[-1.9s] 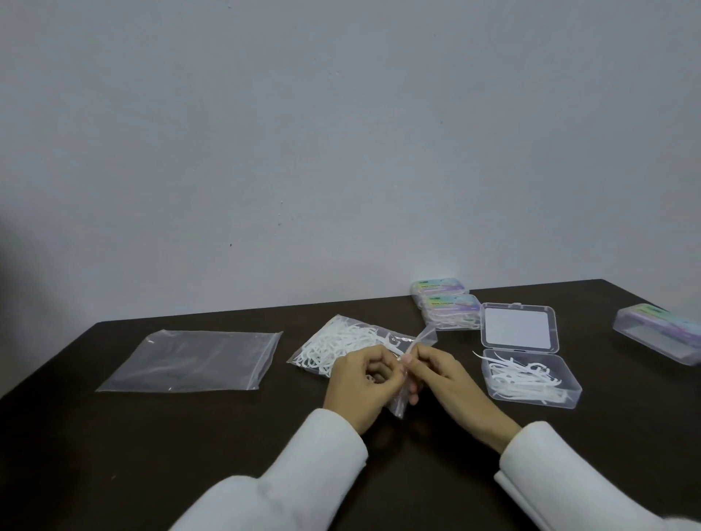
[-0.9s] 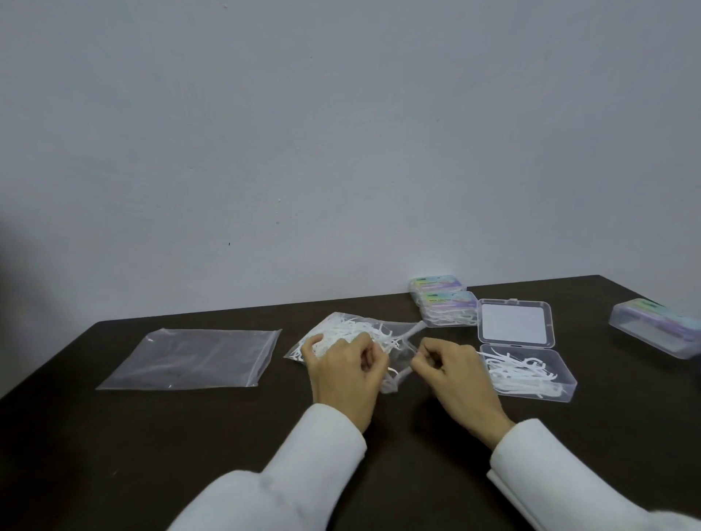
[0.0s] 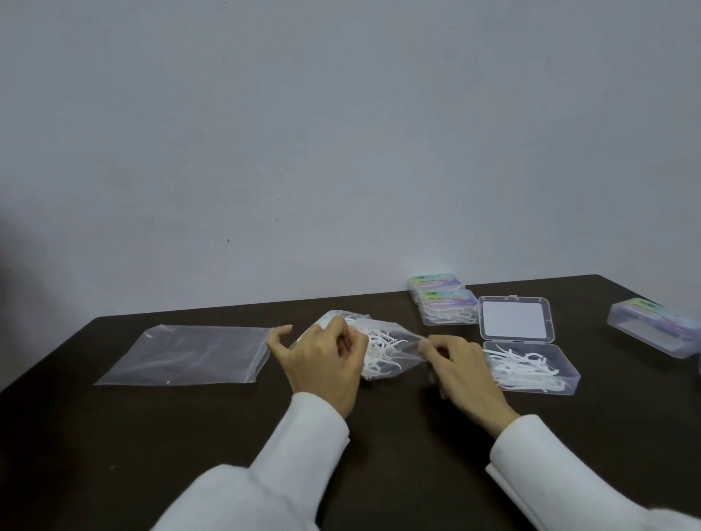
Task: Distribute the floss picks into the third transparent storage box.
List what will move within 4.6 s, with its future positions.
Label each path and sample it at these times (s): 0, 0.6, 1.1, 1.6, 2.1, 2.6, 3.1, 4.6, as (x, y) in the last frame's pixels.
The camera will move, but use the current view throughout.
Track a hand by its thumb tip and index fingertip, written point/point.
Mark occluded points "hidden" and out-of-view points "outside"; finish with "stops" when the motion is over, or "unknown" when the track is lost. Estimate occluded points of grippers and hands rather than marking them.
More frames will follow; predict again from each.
clear zip bag of floss picks: (365, 344) (401, 350) (389, 331) (384, 334) (376, 342) (382, 347) (372, 337) (364, 333)
left hand: (349, 325)/(350, 347) (399, 389)/(379, 295) (379, 344)/(348, 288) (350, 356)/(345, 296) (347, 364)/(331, 314) (359, 362)/(345, 310) (340, 355)/(330, 301) (333, 356)/(322, 296)
right hand: (419, 337)/(415, 362) (438, 322)/(404, 329) (430, 321)/(420, 312) (425, 332)/(416, 315) (392, 369)/(392, 340) (389, 369)/(391, 348) (401, 346)/(392, 343) (395, 350)/(401, 300)

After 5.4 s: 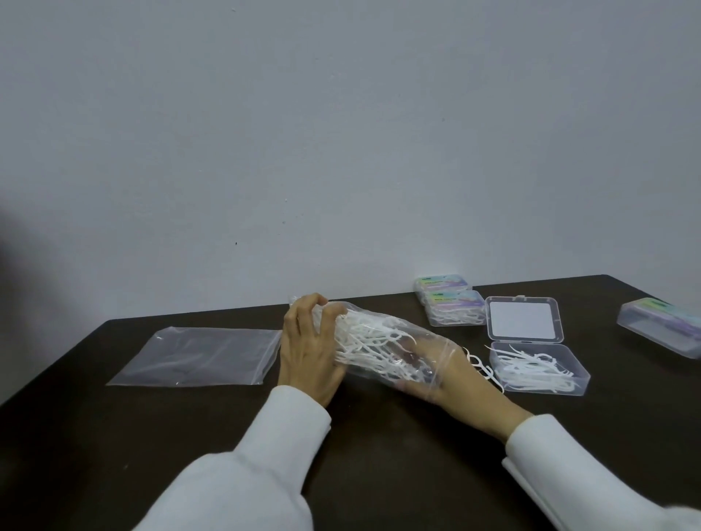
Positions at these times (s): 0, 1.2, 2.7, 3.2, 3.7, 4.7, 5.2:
clear zip bag of floss picks: (381, 345) (357, 329) (365, 337) (327, 317) (323, 310) (352, 328) (344, 323)
small bunch of white floss picks: hidden hidden (403, 367) (423, 351) (417, 365) hidden hidden
small bunch of white floss picks: hidden hidden hidden hidden hidden (408, 353) (419, 369)
left hand: (358, 360)/(343, 305) (319, 351)/(317, 297) (335, 356)/(322, 298) (302, 345)/(282, 300) (297, 337)/(273, 300) (301, 338)/(308, 291) (308, 348)/(300, 299)
right hand: (391, 378)/(388, 338) (418, 334)/(410, 329) (395, 367)/(393, 366) (423, 348)/(420, 351) (426, 361)/(403, 327) (402, 359)/(411, 364) (413, 344)/(406, 340)

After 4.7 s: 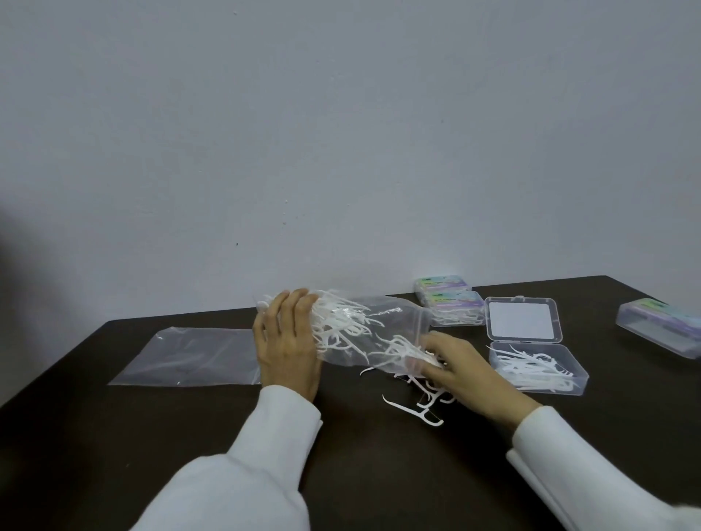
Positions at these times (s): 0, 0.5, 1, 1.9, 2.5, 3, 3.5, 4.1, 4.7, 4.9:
clear zip bag of floss picks: (353, 328) (344, 323) (367, 333) (377, 342) (326, 324) (310, 318) (311, 314) (359, 334) (322, 322) (303, 310)
small bunch of white floss picks: (407, 353) (419, 369) hidden hidden hidden hidden hidden hidden hidden hidden
bunch of white floss picks: hidden hidden hidden (380, 352) (397, 342) (414, 337) (417, 366) hidden hidden hidden
small bunch of white floss picks: hidden hidden hidden hidden hidden hidden (360, 330) (394, 363) (413, 344) (415, 348)
left hand: (302, 339)/(308, 292) (309, 348)/(300, 299) (316, 347)/(321, 298) (326, 343)/(341, 303) (281, 349)/(283, 297) (274, 344)/(264, 295) (279, 342)/(255, 297) (318, 346)/(311, 297) (287, 347)/(278, 295) (272, 342)/(251, 295)
right hand: (402, 359)/(411, 364) (413, 344)/(406, 340) (391, 367)/(399, 293) (382, 373)/(387, 348) (416, 335)/(413, 332) (428, 329)/(430, 338) (420, 332)/(409, 327) (390, 370)/(391, 350) (414, 343)/(415, 343) (423, 348)/(419, 344)

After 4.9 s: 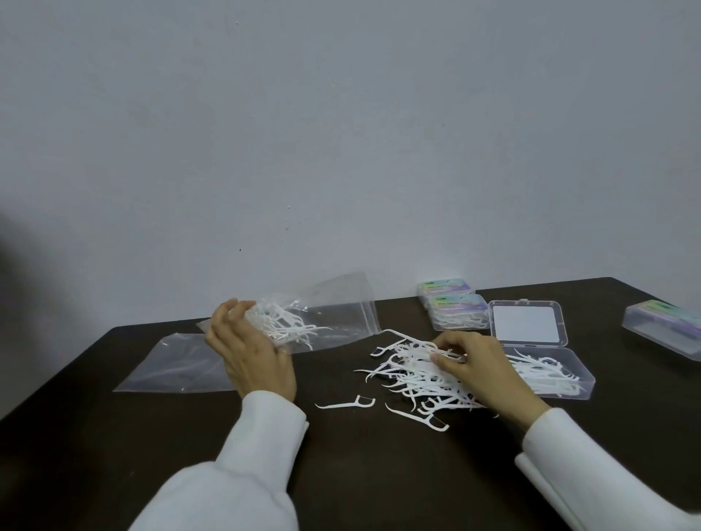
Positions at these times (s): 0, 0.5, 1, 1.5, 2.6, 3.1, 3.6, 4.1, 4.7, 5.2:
clear zip bag of floss picks: (306, 315) (359, 336) (371, 341) (374, 329) (379, 334) (386, 341) (384, 349) (341, 328) (340, 321) (384, 344)
bunch of white floss picks: hidden hidden hidden hidden hidden (395, 348) (399, 358) (411, 340) (413, 365) hidden
left hand: (276, 347)/(254, 301) (312, 356)/(310, 304) (308, 339)/(335, 280) (321, 346)/(321, 286) (359, 358)/(335, 299) (338, 372)/(351, 314) (337, 375)/(358, 317) (297, 360)/(303, 306) (307, 353)/(297, 302) (347, 356)/(343, 312)
right hand: (427, 352)/(422, 348) (406, 356)/(396, 329) (415, 360)/(403, 331) (421, 352)/(413, 324) (404, 360)/(404, 324) (398, 361)/(399, 341) (394, 373)/(396, 364) (423, 345)/(422, 344) (420, 333)/(412, 329) (390, 376)/(394, 373)

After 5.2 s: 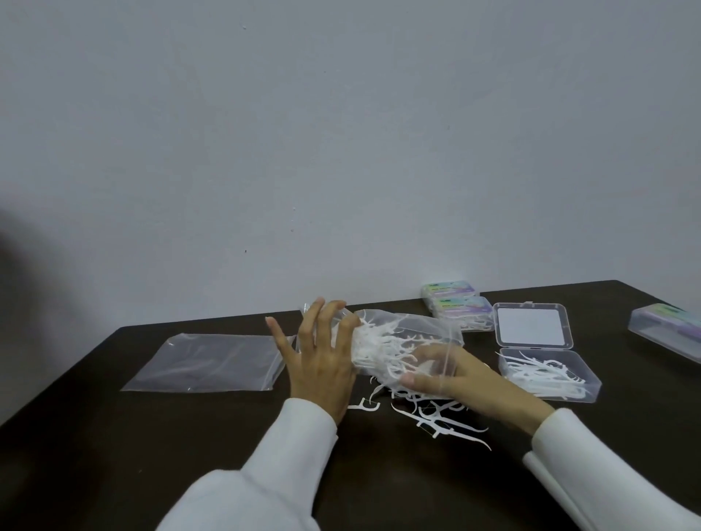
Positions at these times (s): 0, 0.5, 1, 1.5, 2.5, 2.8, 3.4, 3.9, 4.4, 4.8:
clear zip bag of floss picks: (389, 346) (375, 336) (360, 327) (392, 352) (345, 336) (324, 328) (373, 336) (371, 325) (369, 328) (385, 344)
bunch of white floss picks: hidden hidden hidden (403, 362) (396, 349) (411, 357) hidden hidden hidden hidden
left hand: (351, 357)/(348, 313) (330, 359)/(337, 313) (331, 358)/(317, 311) (343, 366)/(350, 324) (313, 352)/(306, 310) (287, 348)/(282, 306) (334, 355)/(328, 296) (345, 343)/(297, 281) (295, 338)/(296, 277) (335, 348)/(323, 291)
right hand: (395, 377)/(399, 374) (414, 359)/(406, 354) (428, 349)/(420, 338) (401, 369)/(391, 332) (422, 352)/(418, 341) (432, 352)/(425, 342) (406, 360)/(405, 318) (412, 365)/(422, 288) (407, 367)/(417, 287) (390, 382)/(385, 338)

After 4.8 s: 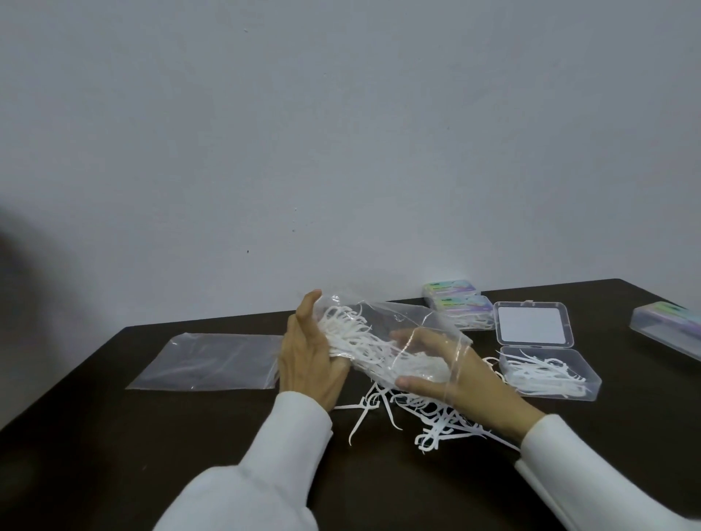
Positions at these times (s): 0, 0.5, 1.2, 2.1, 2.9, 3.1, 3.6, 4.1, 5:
clear zip bag of floss picks: (386, 343) (393, 340) (318, 321) (387, 322) (388, 315) (388, 324) (397, 320) (388, 316) (348, 301)
bunch of white floss picks: hidden (396, 357) (416, 359) hidden hidden hidden hidden hidden hidden
bunch of white floss picks: hidden hidden hidden hidden hidden hidden (400, 346) (402, 343) (409, 366)
left hand: (337, 347)/(324, 290) (353, 358)/(336, 295) (283, 342)/(244, 294) (309, 336)/(299, 272) (357, 319)/(347, 308) (366, 336)/(363, 322) (373, 335)/(369, 318) (362, 328)/(360, 314) (325, 314)/(324, 302)
right hand: (390, 380)/(386, 336) (394, 381)/(398, 368) (417, 367)/(411, 354) (416, 355)/(420, 290) (405, 365)/(422, 280) (405, 366)/(415, 288) (403, 364)/(403, 324) (415, 354)/(414, 350) (424, 336)/(413, 329)

